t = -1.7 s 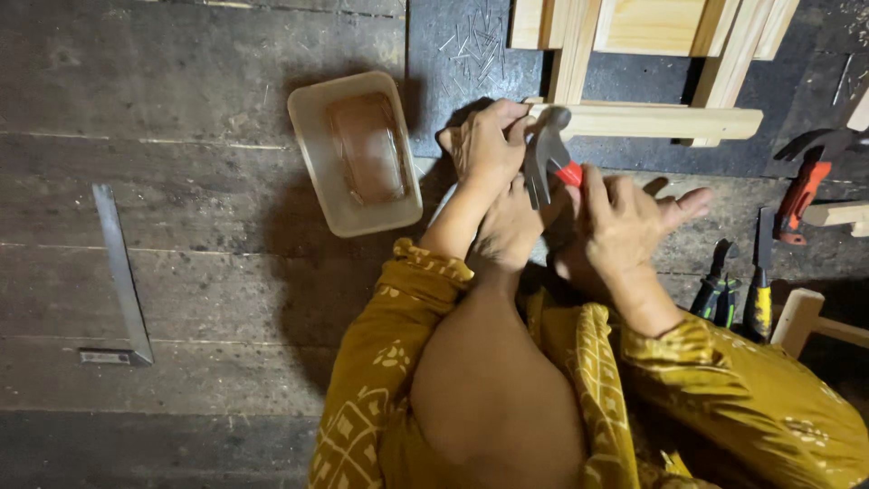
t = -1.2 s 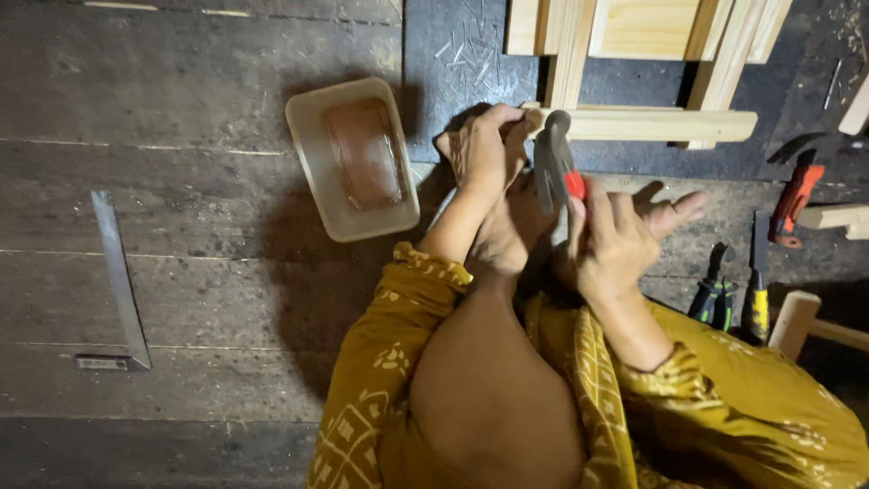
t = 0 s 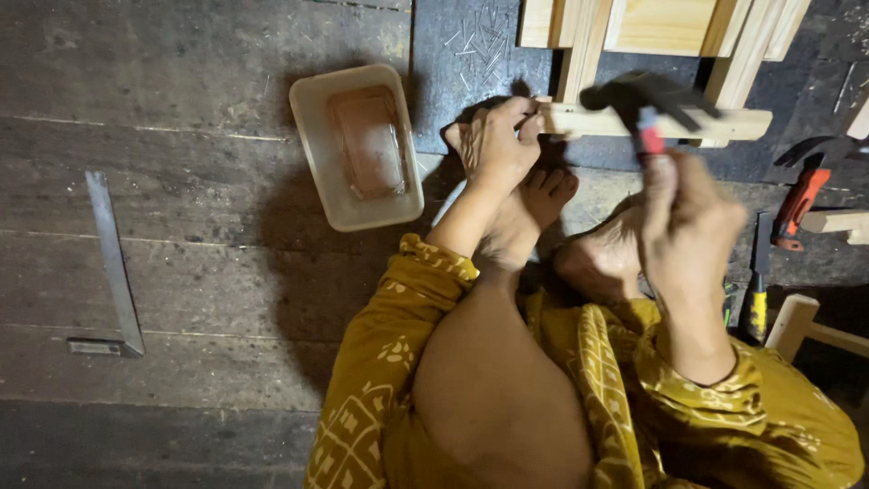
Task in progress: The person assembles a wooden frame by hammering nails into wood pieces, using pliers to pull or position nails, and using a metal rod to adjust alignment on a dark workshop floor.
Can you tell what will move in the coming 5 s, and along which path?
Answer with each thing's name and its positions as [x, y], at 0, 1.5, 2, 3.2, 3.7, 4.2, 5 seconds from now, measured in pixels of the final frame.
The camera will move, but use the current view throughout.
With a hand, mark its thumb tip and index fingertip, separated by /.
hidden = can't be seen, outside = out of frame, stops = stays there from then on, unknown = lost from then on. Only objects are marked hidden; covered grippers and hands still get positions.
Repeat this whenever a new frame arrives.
claw hammer with red and black grip: [650, 139] [691, 222] [675, 226] stops
green and black cutting pliers: [733, 299] [733, 299] [720, 276] [600, 133] [589, 141] [605, 154] [736, 240]
wooden frame assembly: [660, 49] [638, 48] [645, 28] [661, 35] [657, 41] stops
left hand: [531, 120]/[539, 110] [537, 114]/[535, 100] [537, 115]/[537, 96] [563, 117]/[552, 96] [568, 127]/[556, 104] [556, 126]/[552, 109] [555, 124]/[553, 91]
right hand: [664, 159]/[644, 173] [682, 236]/[706, 238] [695, 308]/[744, 303] [564, 192]/[629, 156] [573, 224]/[620, 171] [589, 231]/[597, 194] [711, 255]/[735, 256]

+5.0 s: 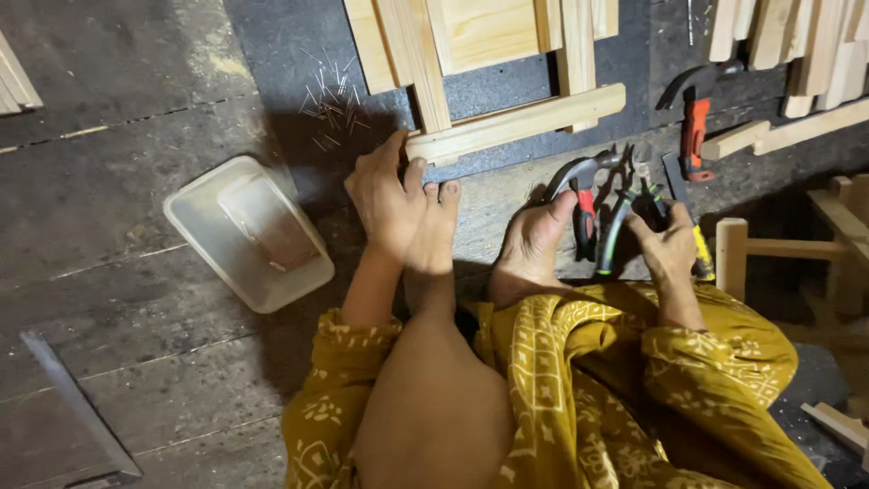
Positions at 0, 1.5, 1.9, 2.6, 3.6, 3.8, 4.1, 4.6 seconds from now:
claw hammer with red and black grip: [585, 201] [579, 200] [654, 192] [674, 197] [649, 176] [624, 175] [609, 180] [567, 182]
green and black cutting pliers: [633, 204] [646, 219] stops
left hand: [419, 161]/[404, 134] [334, 127]/[338, 136] [312, 129]/[324, 123] [553, 185]/[551, 188] [401, 167]/[408, 158] [416, 160]/[418, 145] [438, 187]/[420, 142] [433, 191]/[424, 147]
right hand: [628, 216]/[653, 207] [573, 238]/[590, 229] [620, 215]/[631, 235] [630, 226]/[636, 240] [614, 209]/[630, 231] [594, 208]/[612, 230] [584, 212]/[604, 236] [568, 211]/[577, 193]

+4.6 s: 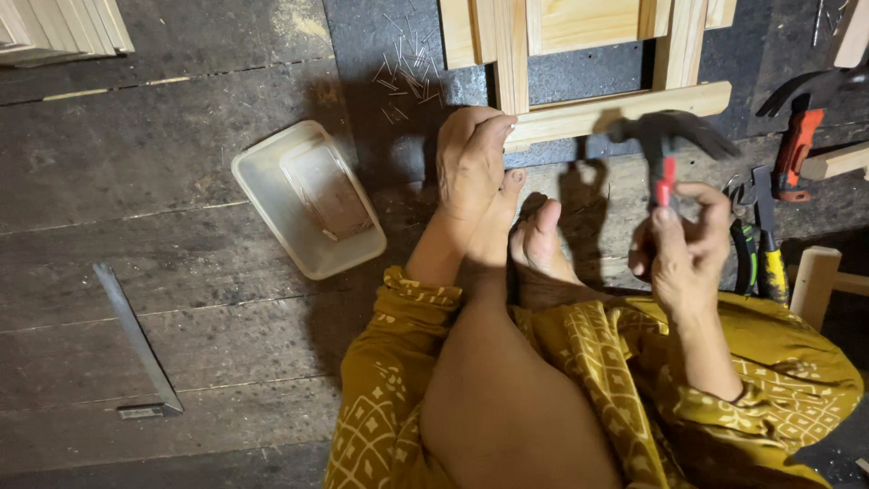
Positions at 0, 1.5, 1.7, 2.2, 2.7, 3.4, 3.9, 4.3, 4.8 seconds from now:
claw hammer with red and black grip: [664, 181] [622, 215] [559, 181] [558, 178] [555, 180] [575, 170] [639, 180] [564, 167] [601, 179]
left hand: [509, 173]/[511, 125] [485, 139]/[473, 115] [489, 141]/[478, 117] [483, 144]/[479, 125] [483, 143]/[480, 125] [483, 142]/[482, 122] stops
right hand: [656, 213]/[669, 195] [616, 227]/[613, 207] [567, 204]/[562, 182] [568, 198]/[564, 207] [564, 196]/[559, 192] [589, 189]/[566, 189] [634, 194]/[616, 182] [581, 190]/[563, 182] [615, 202]/[592, 197]

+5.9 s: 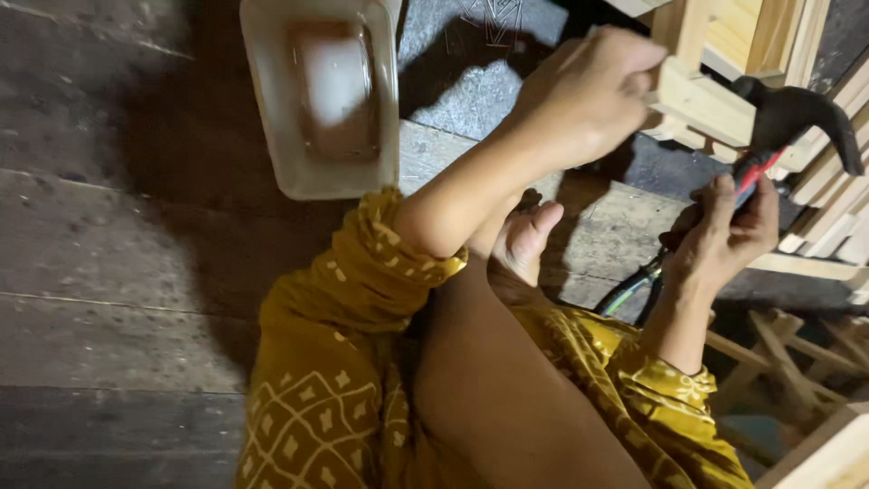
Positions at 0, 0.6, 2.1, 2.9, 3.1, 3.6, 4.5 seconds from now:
claw hammer with red and black grip: [754, 170] [812, 163] [641, 180] [590, 236] stops
green and black cutting pliers: [638, 285] [638, 285] [638, 285] [638, 285] [638, 285] [667, 269] [564, 161]
wooden frame assembly: [726, 61] [780, 42] [676, 58] [700, 65] [707, 59] [691, 55] [686, 48]
left hand: [624, 91]/[629, 114] [764, 52]/[746, 46] [563, 141]/[559, 110] [586, 131]/[592, 88] [583, 115]/[577, 78] [551, 114]/[559, 85] [553, 116]/[558, 81]
right hand: [729, 174]/[733, 176] [782, 170]/[775, 178] [649, 193]/[662, 179] [599, 253]/[617, 245] [641, 286]/[671, 284] [642, 291]/[679, 292] [567, 201]/[608, 170]

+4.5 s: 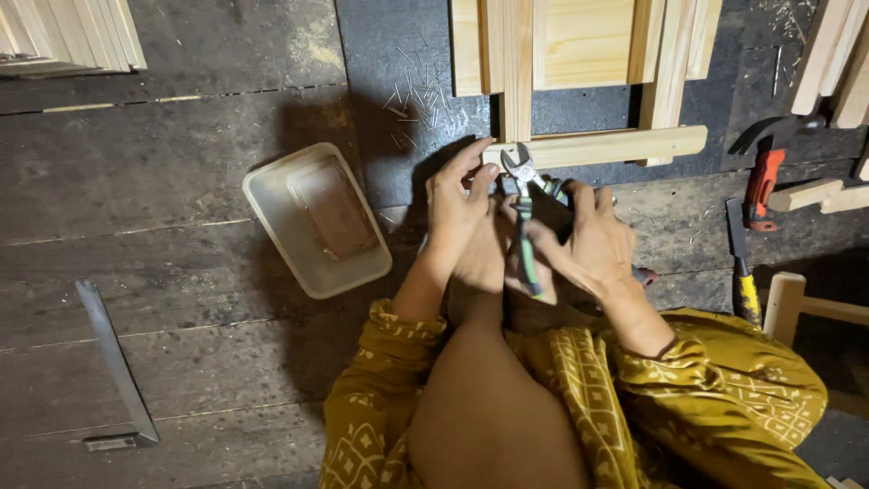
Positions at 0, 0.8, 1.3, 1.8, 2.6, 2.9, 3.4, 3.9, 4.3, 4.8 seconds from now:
green and black cutting pliers: [531, 193] [537, 192] [611, 234] [673, 251] stops
metal file with yellow and black handle: [740, 262] [740, 262] [740, 262] [740, 262] [838, 186] [838, 182] outside [803, 124] [701, 105] [640, 118]
wooden frame assembly: [587, 68] [582, 75] [589, 77] [599, 57] [605, 45] [608, 27] [607, 23] [595, 26] stops
short wooden block: [805, 194] [805, 194] [805, 194] [805, 194] [805, 194] [802, 199] [860, 177] outside stops
loose wooden slat: hidden hidden hidden hidden hidden hidden hidden outside [618, 73] [575, 108]
left hand: [497, 165]/[488, 137] [504, 168]/[496, 142] [498, 165]/[495, 141] [491, 163]/[491, 140] [472, 165]/[473, 139] [467, 136]/[470, 109] [464, 135]/[463, 106] [430, 117]/[418, 89] [478, 42]/[487, 7] [511, 57]/[500, 11]
right hand: [533, 232]/[568, 190] [535, 251]/[559, 214] [600, 273]/[597, 230] [699, 277]/[733, 257] [803, 196]/[816, 211] [791, 190]/[808, 205] [830, 147]/outside outside [697, 135]/[701, 127] [686, 136]/[675, 108]

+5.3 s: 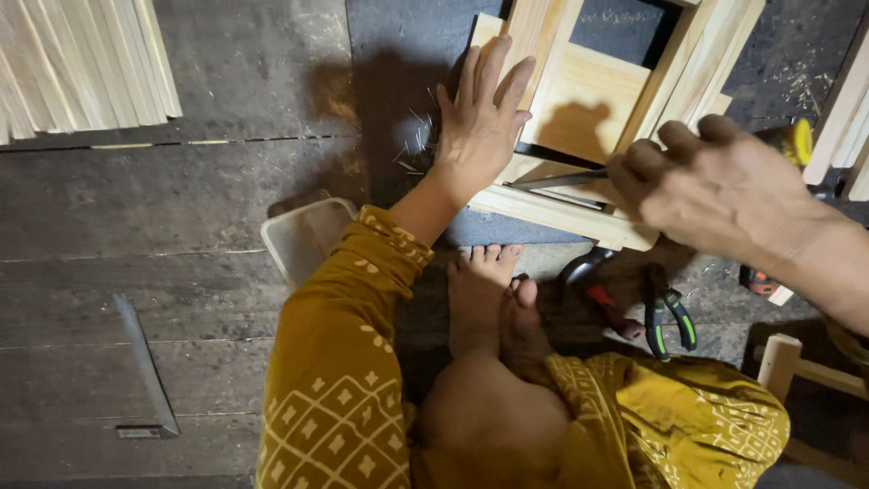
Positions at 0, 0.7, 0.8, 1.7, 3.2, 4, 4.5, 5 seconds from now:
metal file with yellow and black handle: [638, 168] [633, 125] [677, 179] [611, 130] [613, 141] [634, 149] [604, 140] [598, 147]
wooden frame assembly: [595, 106] [605, 91] [601, 95] [605, 107] [602, 98] [606, 99] [601, 99] [590, 108]
left hand: [527, 114]/[527, 59] [523, 115]/[529, 58] [521, 117]/[528, 61] [526, 127]/[541, 69] [534, 128]/[552, 67] [525, 119]/[545, 56] stops
right hand: [676, 182]/[642, 173] [654, 93]/[697, 127] [627, 174]/[662, 198] [592, 139]/[608, 117] [587, 130]/[651, 129] [615, 105]/[652, 127] [599, 84]/[630, 112] [612, 78]/[629, 110]

